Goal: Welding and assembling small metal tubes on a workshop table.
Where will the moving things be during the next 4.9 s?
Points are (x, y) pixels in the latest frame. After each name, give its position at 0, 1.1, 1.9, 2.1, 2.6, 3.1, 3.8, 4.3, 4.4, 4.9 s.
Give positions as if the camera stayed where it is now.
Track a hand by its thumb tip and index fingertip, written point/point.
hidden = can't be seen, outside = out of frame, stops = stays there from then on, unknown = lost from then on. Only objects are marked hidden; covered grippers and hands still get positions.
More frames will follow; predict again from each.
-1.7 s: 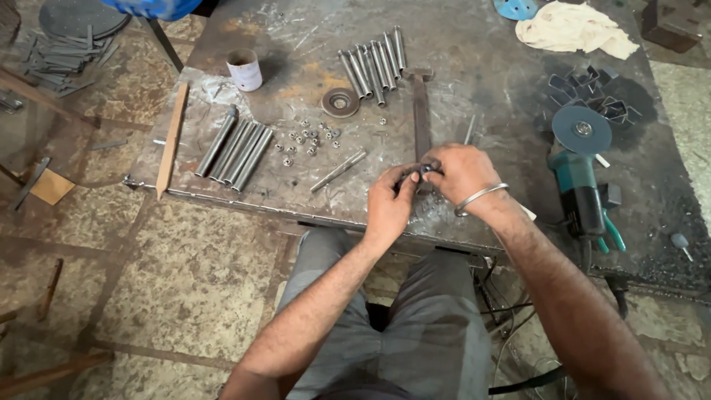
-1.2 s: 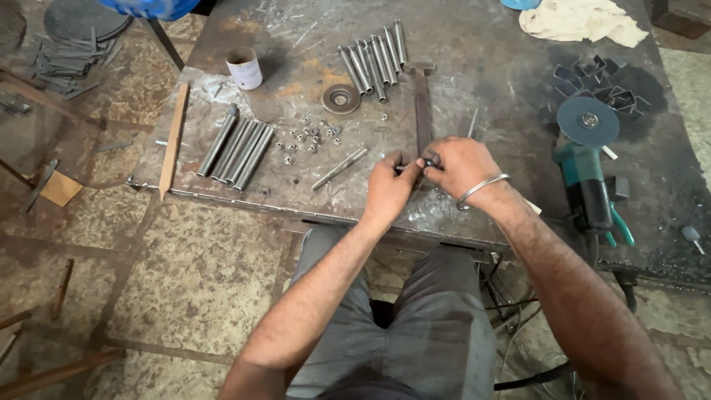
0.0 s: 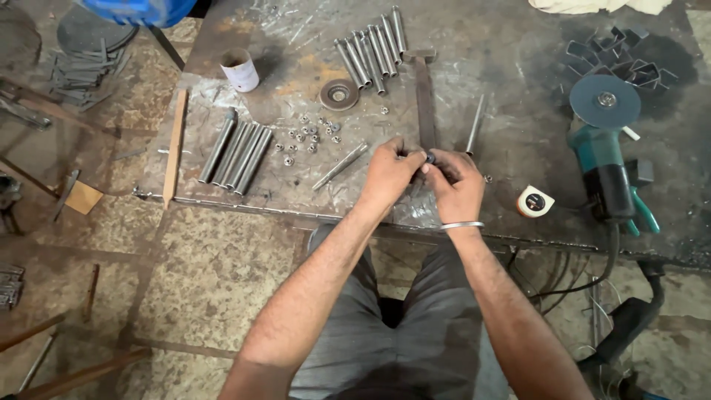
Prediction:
short steel tube with nut on its end: (423, 162) (421, 168) (422, 171) (425, 170) (421, 179) (417, 171) (422, 166) (422, 173) stops
MIG welding torch: (631, 319) (631, 319) (631, 319) (631, 319) (631, 319) (619, 319) (541, 275) (436, 215) (435, 212) (422, 193)
left hand: (422, 154)/(418, 157) (421, 155)/(420, 159) (424, 155)/(420, 162) (426, 158)/(421, 163) (424, 167)/(419, 170) (421, 165)/(417, 169) (427, 166)/(424, 168) stops
right hand: (426, 167)/(432, 153) (429, 170)/(431, 160) (425, 171)/(433, 159) (428, 173)/(435, 159) (587, 332)/(613, 331) (607, 340)/(611, 347) (604, 325)/(585, 318) (522, 287)/(516, 299) (518, 286)/(514, 299) (510, 281)/(504, 290)

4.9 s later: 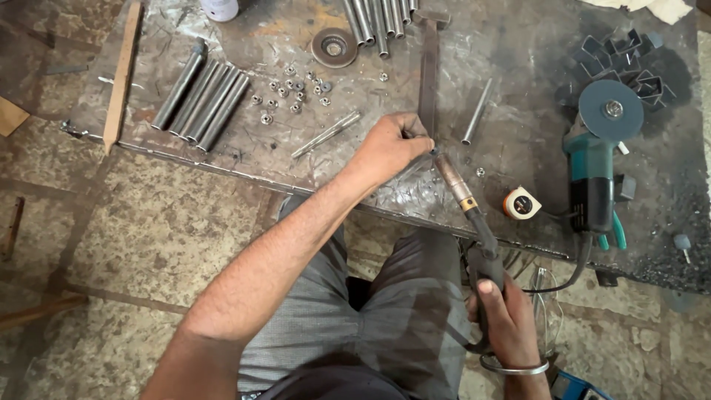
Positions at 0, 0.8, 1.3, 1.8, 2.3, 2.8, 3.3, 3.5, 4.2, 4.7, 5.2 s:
short steel tube with nut on its end: (423, 150) (424, 149) (424, 152) (423, 153) (422, 171) (424, 159) (425, 166) stops
MIG welding torch: (485, 267) (478, 260) (513, 268) (523, 316) (524, 324) (517, 314) (497, 265) (491, 247) (480, 221) (477, 215) (473, 213)
left hand: (430, 145)/(421, 148) (428, 146)/(419, 149) (429, 146)/(423, 148) (429, 146)/(425, 147) (433, 182)/(430, 158) (416, 170)/(406, 155) (411, 176)/(406, 159) stops
right hand: (485, 279)/(475, 283) (482, 277)/(471, 260) (515, 283)/(499, 277) (520, 317)/(505, 326) (517, 321)/(500, 335) (513, 322)/(498, 321) (500, 293)/(493, 282) (497, 282)/(488, 288) (487, 270)/(481, 284) (482, 266)/(480, 282) (480, 264)/(478, 280)

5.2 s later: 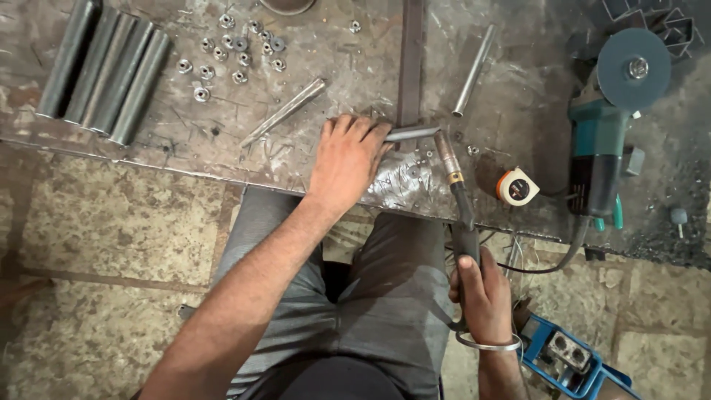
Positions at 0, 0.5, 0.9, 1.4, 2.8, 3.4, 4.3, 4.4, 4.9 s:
left hand: (388, 148)/(387, 123) (376, 149)/(382, 130) (380, 148)/(383, 128) (386, 144)/(380, 121) (375, 149)/(381, 132) (374, 147)/(381, 126) (373, 148)/(383, 118) (375, 146)/(383, 118) (386, 139)/(381, 117)

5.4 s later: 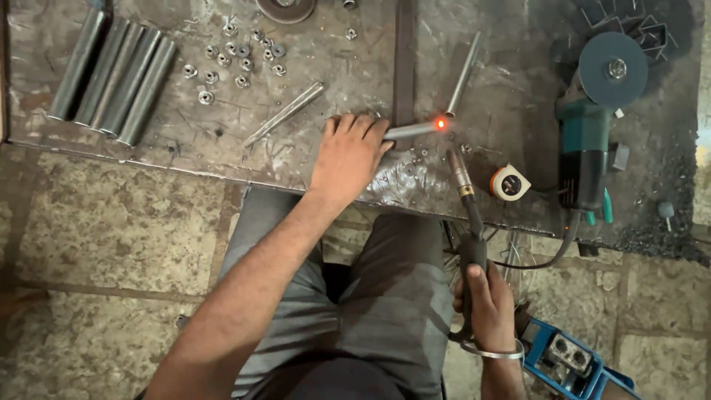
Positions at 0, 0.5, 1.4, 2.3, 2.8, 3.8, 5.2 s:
MIG welding torch: (473, 250) (472, 240) (470, 239) (467, 239) (466, 239) (480, 251) (469, 229)
left hand: (389, 146)/(384, 124) (389, 149)/(385, 127) (381, 152)/(383, 131) (374, 154)/(385, 125) (375, 153)/(383, 125) (384, 147)/(380, 120) (376, 145)/(385, 120)
right hand: (476, 264)/(465, 272) (474, 255)/(462, 260) (470, 253)/(460, 258) (468, 252)/(458, 259) (467, 252)/(456, 259) (482, 266)/(471, 272) (470, 242)/(460, 249)

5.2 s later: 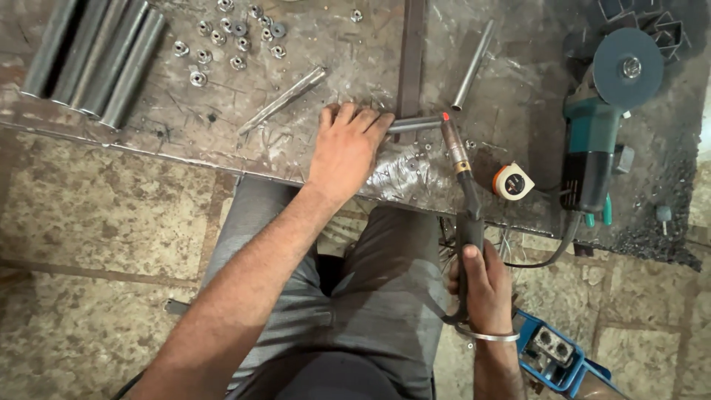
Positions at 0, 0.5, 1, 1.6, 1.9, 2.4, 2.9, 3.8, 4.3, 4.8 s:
left hand: (378, 140)/(388, 114) (372, 143)/(386, 114) (371, 144)/(383, 114) (363, 144)/(385, 110) (369, 139)/(385, 109) (386, 136)/(383, 108) stops

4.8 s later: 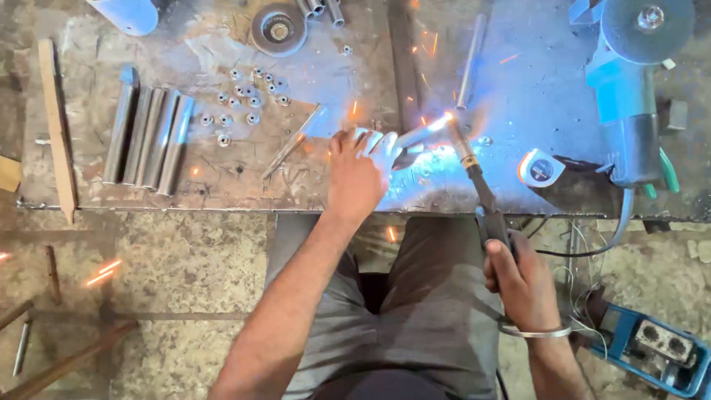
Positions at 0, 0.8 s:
MIG welding torch: (493, 228) (605, 294)
right hand: (493, 241)/(490, 248) (585, 304)/(577, 278)

